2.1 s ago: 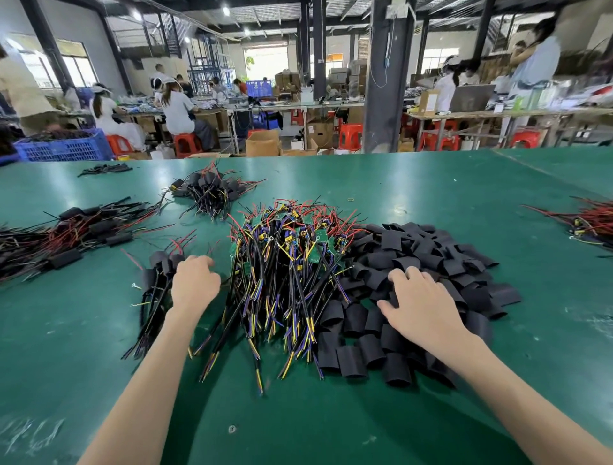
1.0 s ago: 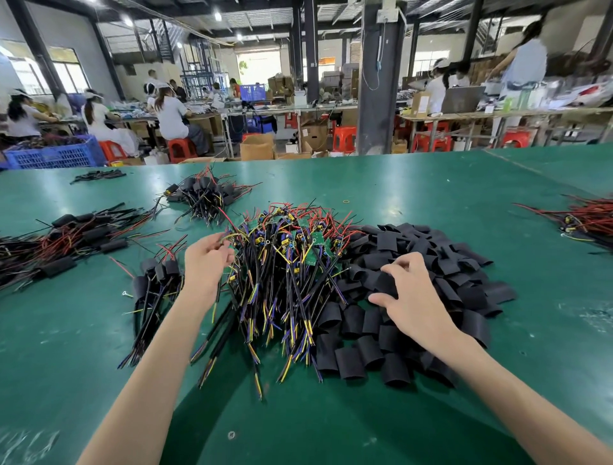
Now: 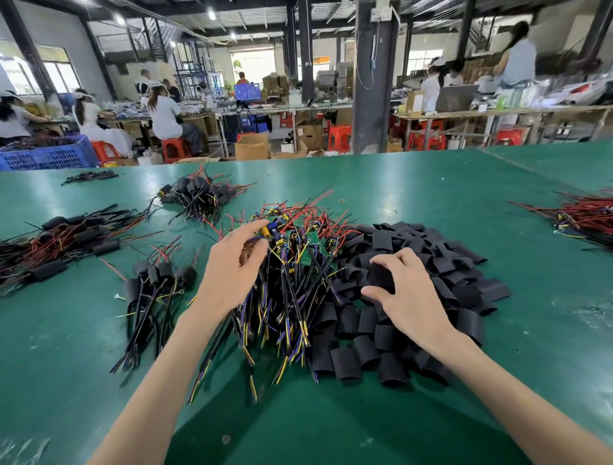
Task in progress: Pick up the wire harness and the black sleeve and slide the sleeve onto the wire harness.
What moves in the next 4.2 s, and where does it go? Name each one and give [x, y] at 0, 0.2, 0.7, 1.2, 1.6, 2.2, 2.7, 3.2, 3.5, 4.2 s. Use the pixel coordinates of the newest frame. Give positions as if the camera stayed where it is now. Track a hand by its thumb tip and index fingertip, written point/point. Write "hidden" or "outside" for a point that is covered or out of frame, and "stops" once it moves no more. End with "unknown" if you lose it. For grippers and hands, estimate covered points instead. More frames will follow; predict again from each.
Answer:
wire harness with circuit board: [262, 233] [272, 248] [280, 256] [288, 260] [323, 276] [328, 283] [323, 291] [293, 259] [160, 246] [155, 292]
black sleeve: [381, 277] [382, 277] [390, 271] [382, 273] [355, 282] [354, 288] [343, 295] [312, 248] [168, 233] [175, 269]
left hand: [262, 241]/[269, 223] [276, 253]/[279, 242] [279, 260]/[287, 248] [289, 266]/[296, 253] [317, 282]/[324, 264] [324, 288]/[332, 274] [332, 300]/[327, 283] [300, 266]/[295, 258] [161, 241]/[158, 243] [231, 261]/[229, 267]
right hand: [363, 288]/[370, 261] [365, 293]/[369, 263] [367, 286]/[372, 263] [361, 288]/[366, 259] [342, 302]/[344, 266] [336, 304]/[344, 273] [339, 307]/[347, 296] [328, 303]/[332, 263] [367, 286]/[372, 254] [370, 287]/[367, 265]

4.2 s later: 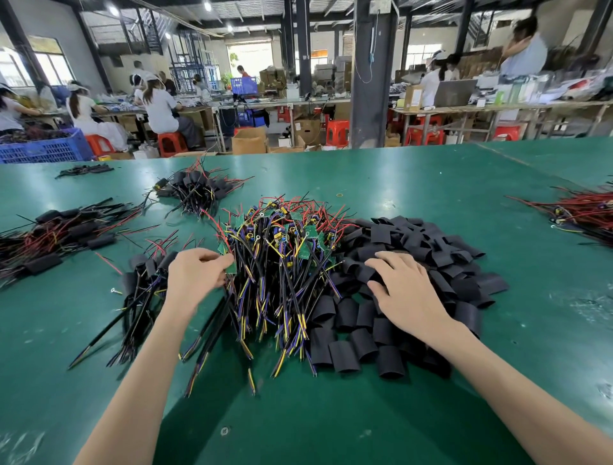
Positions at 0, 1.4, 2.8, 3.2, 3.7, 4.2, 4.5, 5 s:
wire harness with circuit board: [230, 268] [262, 266] [293, 280] [294, 290] [318, 277] [315, 282] [297, 262] [141, 273]
black sleeve: [368, 274] [362, 278] [338, 281] [342, 283] [345, 279] [333, 285] [320, 255] [154, 259]
left hand: [228, 255]/[227, 261] [278, 261]/[292, 251] [316, 275]/[323, 248] [318, 291]/[317, 266] [315, 280]/[313, 285] [316, 287]/[314, 296] [297, 263]/[303, 262] [148, 274]/[137, 262]
right hand: [369, 280]/[365, 259] [355, 284]/[349, 256] [345, 298]/[338, 270] [353, 298]/[342, 274] [351, 294]/[336, 268] [335, 297]/[327, 273] [340, 277]/[345, 236] [383, 279]/[386, 247]

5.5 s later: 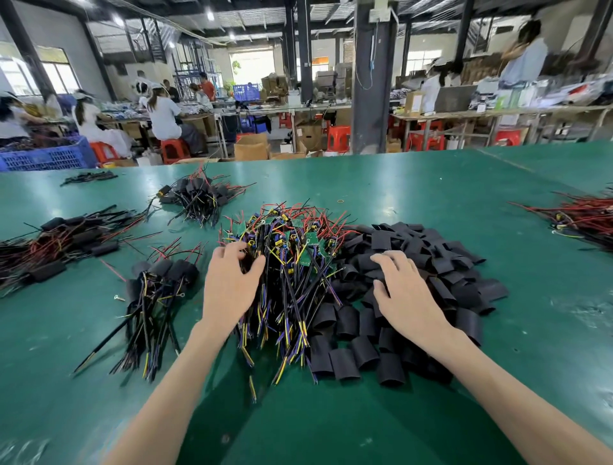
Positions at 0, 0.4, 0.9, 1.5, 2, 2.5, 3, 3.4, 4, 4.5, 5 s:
wire harness with circuit board: [244, 259] [239, 257] [244, 241] [253, 235] [256, 229] [252, 183] [209, 79] [265, 262] [269, 273] [292, 285] [305, 289]
black sleeve: hidden hidden hidden hidden hidden [366, 283] [365, 278] [370, 276] [368, 275] [350, 284] [348, 286]
left hand: [259, 254]/[247, 244] [241, 254]/[245, 244] [243, 222]/[248, 217] [250, 206]/[250, 216] [279, 205]/[262, 210] [256, 148]/[266, 158] [224, 54]/[241, 55] [288, 255]/[295, 255] [288, 267]/[300, 264] [312, 288]/[314, 281] [312, 302]/[306, 280]
right hand: [377, 282]/[372, 260] [359, 287]/[357, 281] [379, 302]/[357, 279] [364, 301]/[346, 280] [362, 297]/[348, 275] [359, 293]/[349, 267] [359, 290]/[358, 262] [363, 286]/[362, 265] [353, 287]/[352, 263] [345, 297]/[338, 270] [353, 301]/[340, 275]

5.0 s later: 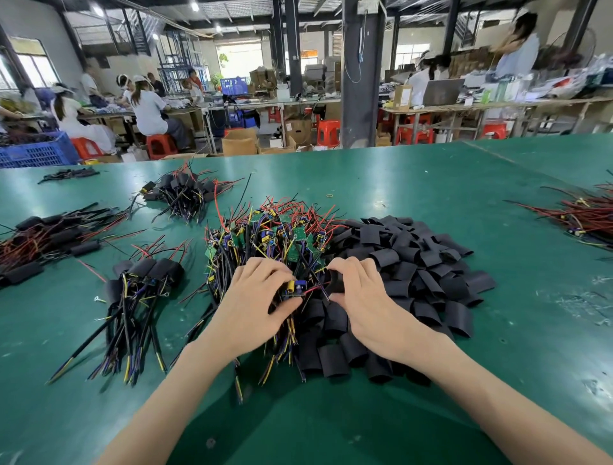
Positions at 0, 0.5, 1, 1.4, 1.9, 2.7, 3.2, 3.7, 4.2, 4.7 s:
wire harness with circuit board: [292, 286] [296, 288] [302, 283] [301, 287] [296, 288] [149, 284] [155, 290] hidden hidden hidden
black sleeve: [336, 282] [332, 286] [328, 287] [325, 293] [319, 291] [165, 267] [163, 271] hidden hidden hidden
wire harness with circuit board: hidden hidden hidden hidden hidden hidden hidden [216, 250] [235, 238] [244, 225]
black sleeve: hidden hidden hidden hidden hidden hidden hidden [360, 271] [362, 266] [370, 262]
left hand: [300, 298]/[293, 276] [295, 296]/[296, 272] [297, 284]/[298, 275] [304, 294]/[307, 281] [296, 288]/[304, 276] [144, 287]/[138, 275] [173, 275]/[182, 266] [192, 276]/[194, 268] [242, 226]/[241, 222] [250, 218]/[248, 208]
right hand: [342, 296]/[328, 271] [324, 297]/[316, 264] [320, 298]/[321, 268] [316, 307]/[316, 276] [315, 305]/[314, 276] [349, 283]/[332, 263] [343, 284]/[346, 278] [364, 280]/[349, 253] [362, 273]/[360, 258] [356, 259]/[362, 231]

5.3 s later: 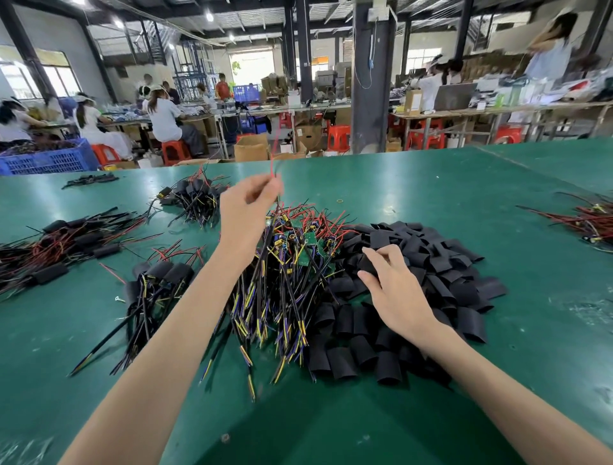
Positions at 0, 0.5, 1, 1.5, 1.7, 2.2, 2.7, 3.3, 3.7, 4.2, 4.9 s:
wire harness with circuit board: [263, 204] [240, 185] [265, 267] [271, 277] [270, 279] [265, 282] [286, 287] [319, 286] [322, 292] [320, 288] [316, 299]
black sleeve: [371, 266] [372, 268] [368, 276] [375, 272] [375, 268] [374, 268] [352, 281] [343, 286] [344, 293] [339, 290] [332, 303]
left hand: [276, 185]/[281, 182] [266, 174]/[277, 181] [280, 256]/[291, 261] [289, 270]/[296, 272] [288, 273]/[296, 277] [273, 288]/[288, 289] [291, 297]/[317, 272] [322, 292]/[321, 280] [320, 295]/[322, 288] [319, 292]/[325, 274] [317, 302]/[322, 290]
right hand: [361, 270]/[365, 249] [361, 273]/[363, 255] [350, 287]/[353, 265] [357, 282]/[358, 260] [360, 278]/[360, 255] [359, 280]/[355, 253] [350, 294]/[343, 269] [335, 297]/[332, 272] [333, 304]/[328, 280] [335, 304]/[327, 273] [328, 309]/[321, 282]

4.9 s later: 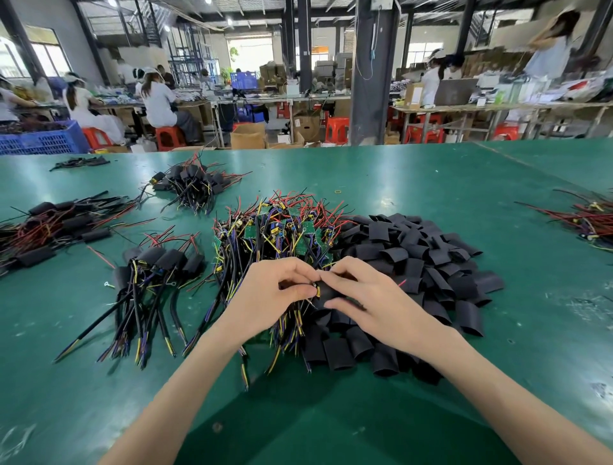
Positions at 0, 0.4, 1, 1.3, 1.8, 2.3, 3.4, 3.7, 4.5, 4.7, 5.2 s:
wire harness with circuit board: [313, 289] [305, 285] [159, 271] hidden hidden hidden hidden hidden hidden hidden hidden
black sleeve: [329, 292] [322, 289] [172, 259] [158, 253] [158, 253] hidden hidden hidden hidden hidden hidden
wire harness with circuit board: hidden hidden hidden [236, 234] [248, 228] [247, 205] [257, 265] [260, 269] [303, 292] [307, 282] [309, 281]
black sleeve: hidden hidden hidden hidden [392, 279] [388, 275] [368, 264] [366, 264] [334, 286] [337, 284] [338, 281]
left hand: [314, 292]/[320, 280] [310, 287]/[313, 276] [156, 271]/[161, 249] [210, 236]/[219, 228] [252, 231]/[251, 222] [253, 191]/[262, 186] [279, 256]/[280, 262] [284, 260]/[279, 265] [305, 300]/[306, 273] [303, 286]/[296, 283] [310, 287]/[296, 295]
right hand: [326, 299]/[319, 271] [324, 297]/[318, 263] [386, 287]/[395, 279] [381, 285]/[395, 281] [379, 285]/[388, 277] [378, 274]/[389, 262] [354, 275]/[355, 252] [352, 274]/[351, 248] [325, 296]/[326, 264] [326, 294]/[326, 260] [329, 298]/[328, 267]

